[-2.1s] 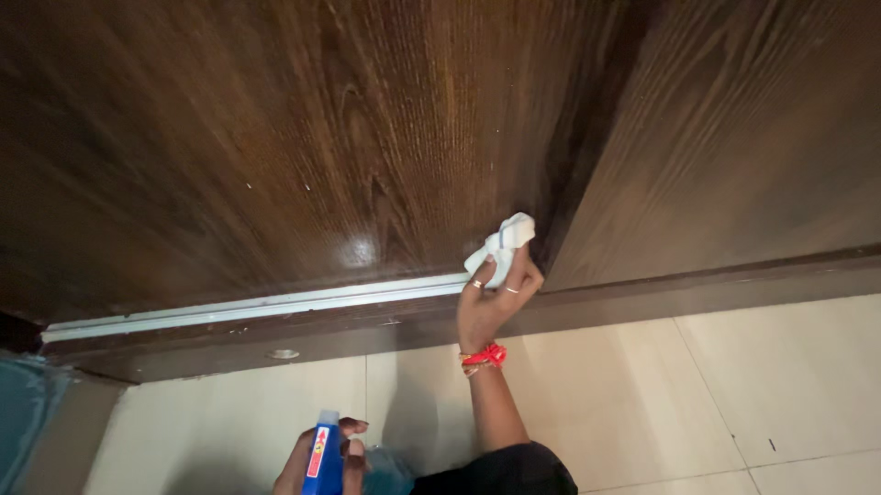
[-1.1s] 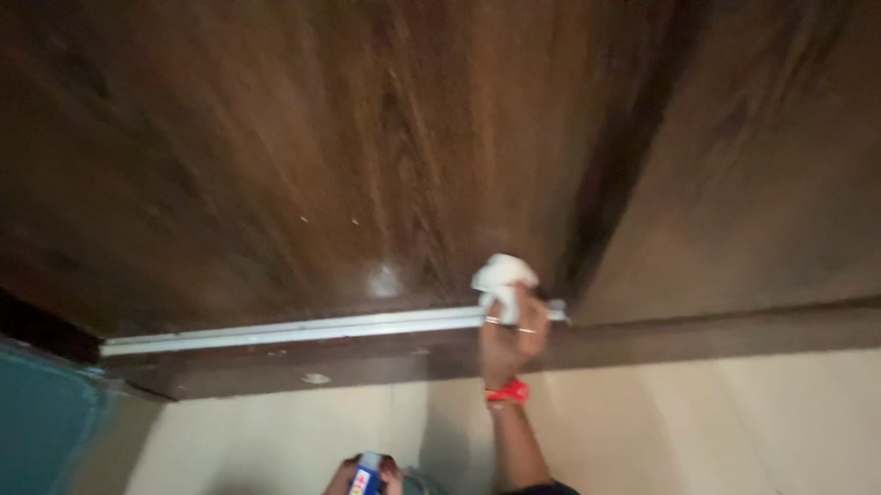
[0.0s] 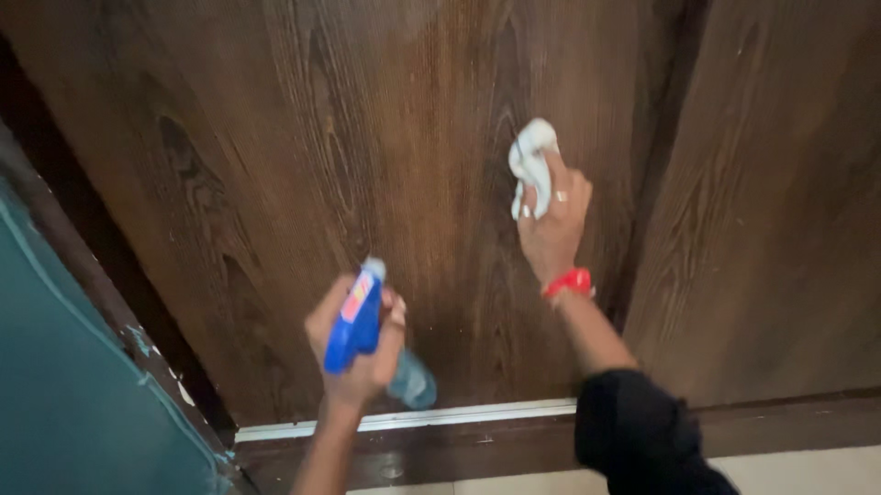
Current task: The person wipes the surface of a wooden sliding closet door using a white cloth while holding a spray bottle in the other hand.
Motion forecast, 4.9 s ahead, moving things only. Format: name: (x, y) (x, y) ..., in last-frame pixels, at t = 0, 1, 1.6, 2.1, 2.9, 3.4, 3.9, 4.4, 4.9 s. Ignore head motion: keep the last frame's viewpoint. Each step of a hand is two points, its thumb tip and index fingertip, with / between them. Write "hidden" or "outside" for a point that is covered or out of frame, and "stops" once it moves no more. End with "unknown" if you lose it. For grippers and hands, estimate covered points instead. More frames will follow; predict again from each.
white cloth: (531, 159) outside outside outside (338, 18) outside outside outside outside
blue spray bottle: (384, 346) (293, 167) (291, 167) (270, 157) (279, 157) (262, 166) (200, 189) (173, 197) (158, 207)
left hand: (394, 311)/(389, 302) (277, 29)/(271, 43) outside/(266, 14) outside outside/(254, 8) outside (151, 37)/(162, 56) (152, 58)/(154, 75) (112, 62)/(121, 71)
right hand: (532, 185)/(545, 151) outside outside outside (352, 53)/(318, 30) (354, 3)/(363, 2) outside outside (200, 12)/outside

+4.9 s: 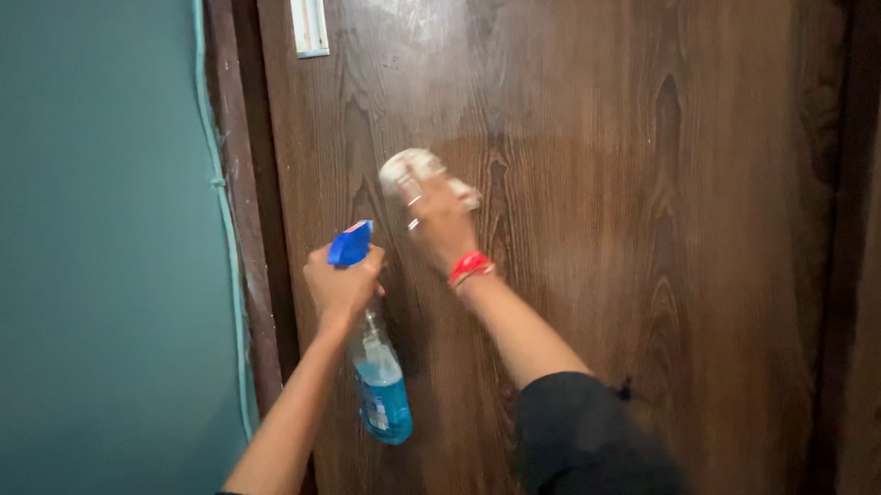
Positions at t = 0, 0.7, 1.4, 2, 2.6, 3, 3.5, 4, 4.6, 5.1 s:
white cloth: (417, 175) (440, 177) (365, 202) (317, 189) (369, 144) (373, 276) (620, 175) (707, 192) (759, 296) (760, 172)
blue spray bottle: (376, 356) (349, 372) (329, 368) (315, 370) (314, 379) (357, 371) (512, 336) (617, 355) (707, 363) (679, 356)
left hand: (377, 246)/(375, 251) (349, 264)/(352, 273) (318, 261)/(323, 261) (299, 267)/(304, 263) (301, 274)/(303, 265) (343, 269)/(350, 272) (496, 218)/(493, 203) (623, 224)/(622, 225) (721, 256)/(715, 265) (693, 240)/(689, 246)
right hand: (423, 210)/(402, 178) (433, 207)/(421, 182) (377, 236)/(349, 210) (322, 225)/(298, 204) (372, 176)/(344, 157) (384, 309)/(357, 302) (608, 209)/(599, 182) (685, 233)/(685, 203) (744, 327)/(740, 292) (719, 194)/(735, 162)

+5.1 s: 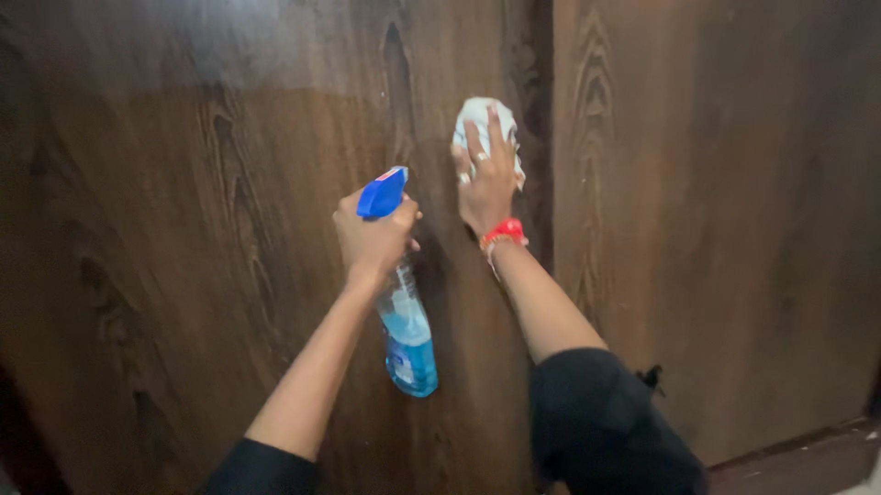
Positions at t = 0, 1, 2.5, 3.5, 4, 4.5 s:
white cloth: (485, 129) (424, 124) (488, 197) (303, 241) (352, 220) (363, 218)
blue spray bottle: (402, 307) (403, 319) (402, 328) (199, 350) (232, 386) (177, 403)
left hand: (408, 198)/(409, 203) (406, 221)/(408, 226) (387, 223)/(390, 220) (159, 229)/(162, 214) (195, 262)/(195, 232) (120, 277)/(131, 245)
right hand: (458, 150)/(465, 119) (419, 166)/(409, 128) (473, 222)/(476, 192) (299, 286)/(293, 262) (333, 259)/(332, 230) (343, 266)/(335, 224)

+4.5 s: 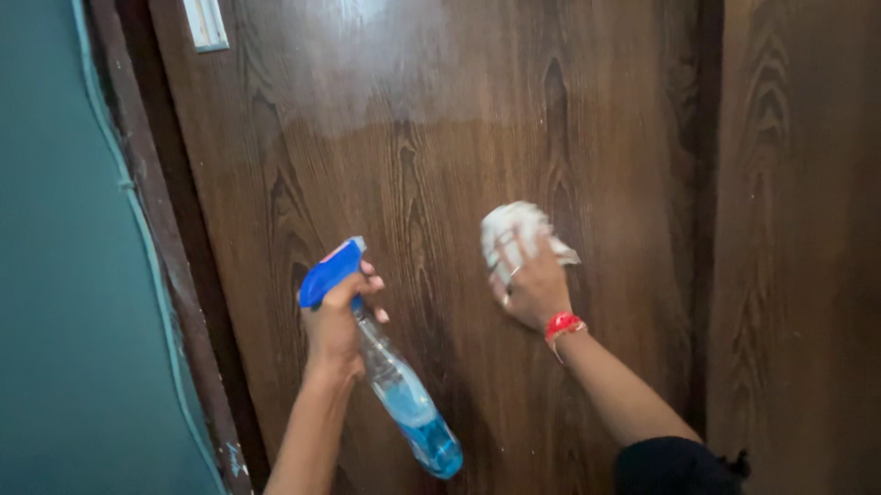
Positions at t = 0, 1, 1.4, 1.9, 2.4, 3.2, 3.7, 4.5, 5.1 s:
white cloth: (519, 234) (503, 216) (444, 275) (472, 237) (498, 253) (523, 261) (531, 266) (492, 290) (499, 296)
blue spray bottle: (395, 381) (381, 389) (372, 385) (395, 374) (449, 385) (459, 379) (462, 382) stops
left hand: (360, 275)/(362, 251) (350, 306)/(352, 291) (346, 310)/(346, 294) (383, 286)/(386, 279) (438, 296)/(441, 298) stops
right hand: (496, 277)/(495, 239) (497, 251)/(492, 223) (464, 314)/(434, 291) (475, 277)/(457, 249) (491, 284)/(480, 258) (505, 286)/(511, 256) (513, 288)/(514, 268) (486, 309)/(482, 298) (484, 319)/(494, 312)

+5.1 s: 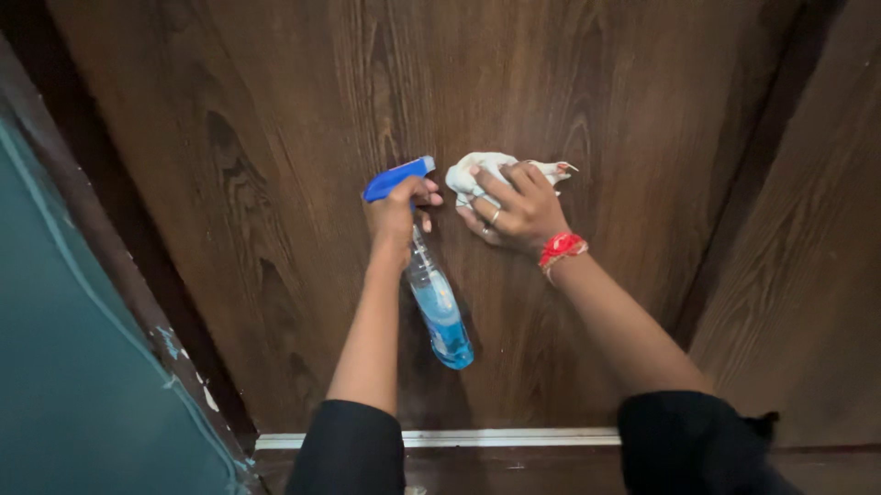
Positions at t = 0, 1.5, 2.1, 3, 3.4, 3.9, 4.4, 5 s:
white cloth: (490, 179) (545, 140) (558, 131) (496, 188) (576, 123) (564, 120) (509, 235) (508, 183)
right hand: (467, 207)/(481, 199) (543, 152)/(550, 119) (542, 139)/(547, 104) (475, 213)/(461, 187) (546, 139)/(563, 100) (551, 121)/(559, 84) (504, 267)/(479, 248) (496, 203)/(485, 176)

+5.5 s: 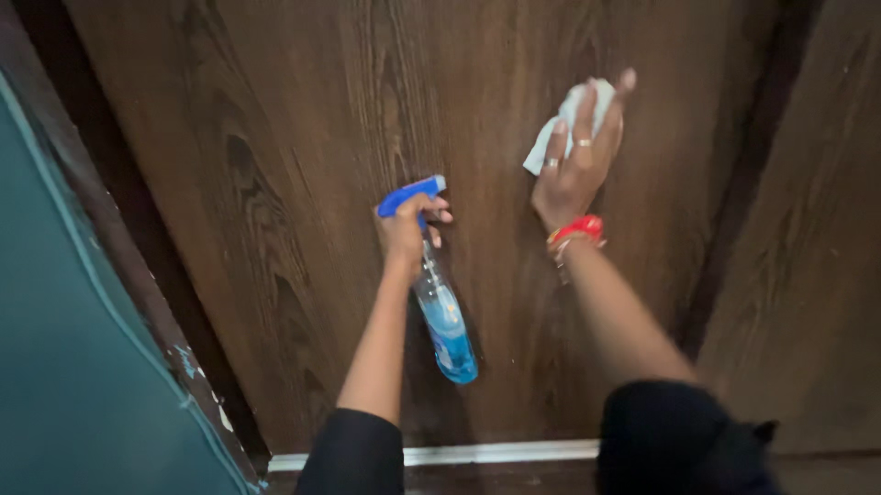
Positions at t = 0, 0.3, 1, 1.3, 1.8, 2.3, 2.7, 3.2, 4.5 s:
white cloth: (571, 124) (485, 185) (486, 140) (513, 137) (576, 137) (552, 168) (478, 163) (401, 253) (508, 170)
blue spray bottle: (436, 298) (436, 301) (442, 297) (444, 296) (443, 298) (442, 299) (386, 303) (365, 308) (446, 285)
left hand: (427, 198)/(439, 196) (424, 198)/(438, 199) (424, 196)/(437, 194) (425, 197)/(438, 195) (424, 199)/(437, 194) (425, 199)/(437, 198) (361, 197)/(375, 196) (317, 207)/(330, 197) (411, 181)/(423, 180)
right hand: (558, 127)/(585, 88) (486, 192)/(482, 161) (487, 154)/(466, 137) (498, 159)/(490, 133) (569, 145)/(576, 109) (539, 185)/(538, 149) (469, 180)/(466, 141) (410, 274)/(386, 266) (514, 205)/(489, 177)

